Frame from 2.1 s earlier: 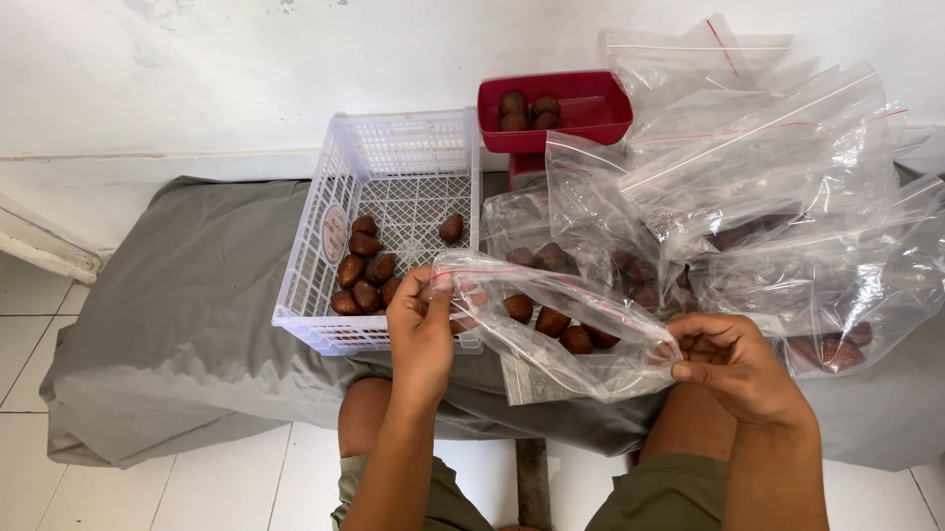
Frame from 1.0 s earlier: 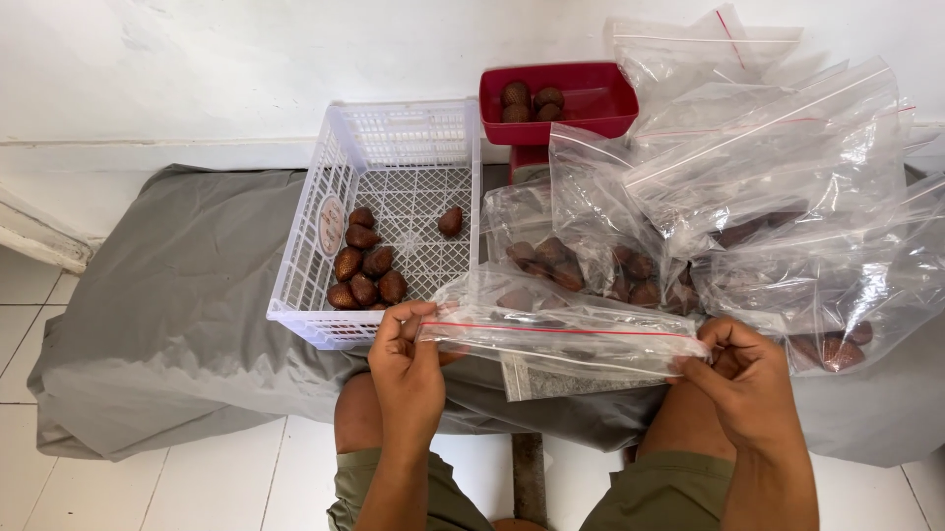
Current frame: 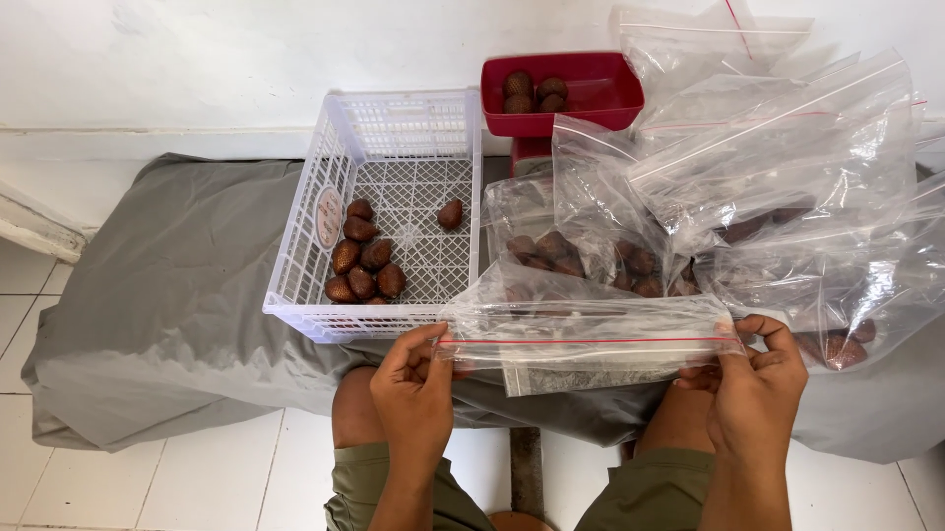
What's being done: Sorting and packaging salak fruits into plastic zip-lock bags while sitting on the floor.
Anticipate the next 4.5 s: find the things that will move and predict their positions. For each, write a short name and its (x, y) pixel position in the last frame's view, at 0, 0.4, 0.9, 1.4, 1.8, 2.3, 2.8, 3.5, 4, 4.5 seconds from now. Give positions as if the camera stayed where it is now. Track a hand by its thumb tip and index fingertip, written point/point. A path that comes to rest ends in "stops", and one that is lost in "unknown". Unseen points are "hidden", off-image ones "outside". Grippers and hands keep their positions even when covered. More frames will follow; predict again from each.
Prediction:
clear zip-lock bag with salak fruits: (579, 324) (587, 324) (574, 324) (577, 326) (578, 324) (585, 328) (610, 353) stops
left hand: (452, 349)/(447, 327) (453, 356)/(448, 329) (458, 362)/(435, 308) (410, 320)/(417, 320) (413, 315)/(413, 309) (454, 343)/(448, 336) (503, 367)/(496, 364) (496, 378)/(488, 370) (494, 372)/(482, 372) (486, 368)/(479, 366)
right hand: (727, 328)/(739, 325) (758, 342)/(756, 324) (729, 389)/(716, 301) (735, 330)/(723, 341) (749, 320)/(746, 319) (766, 298)/(768, 303) (523, 369)/(520, 352) (531, 378)/(532, 376) (509, 379)/(515, 374) (508, 371)/(508, 366)

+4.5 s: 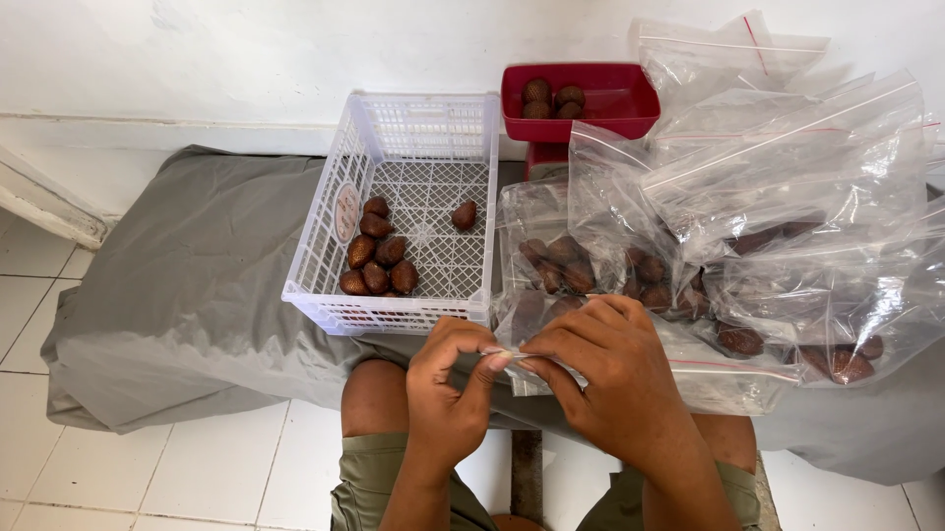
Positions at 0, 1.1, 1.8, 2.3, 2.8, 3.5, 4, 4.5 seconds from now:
clear zip-lock bag with salak fruits: (623, 350) (592, 332) (599, 331) (609, 338) (603, 340) (588, 340) stops
left hand: (508, 359)/(500, 356) (499, 352)/(479, 321) (454, 343)/(479, 334) (607, 354)/(614, 355) (644, 375)/(641, 370) (633, 374)/(637, 383) (624, 370)/(626, 376) (625, 379)/(621, 386)
right hand: (529, 363)/(530, 357) (564, 371)/(576, 368) (640, 356)/(645, 348) (657, 379)/(670, 363) (668, 387)/(681, 378) (655, 391)/(663, 384) (648, 388)/(658, 380) (643, 383)/(654, 380)

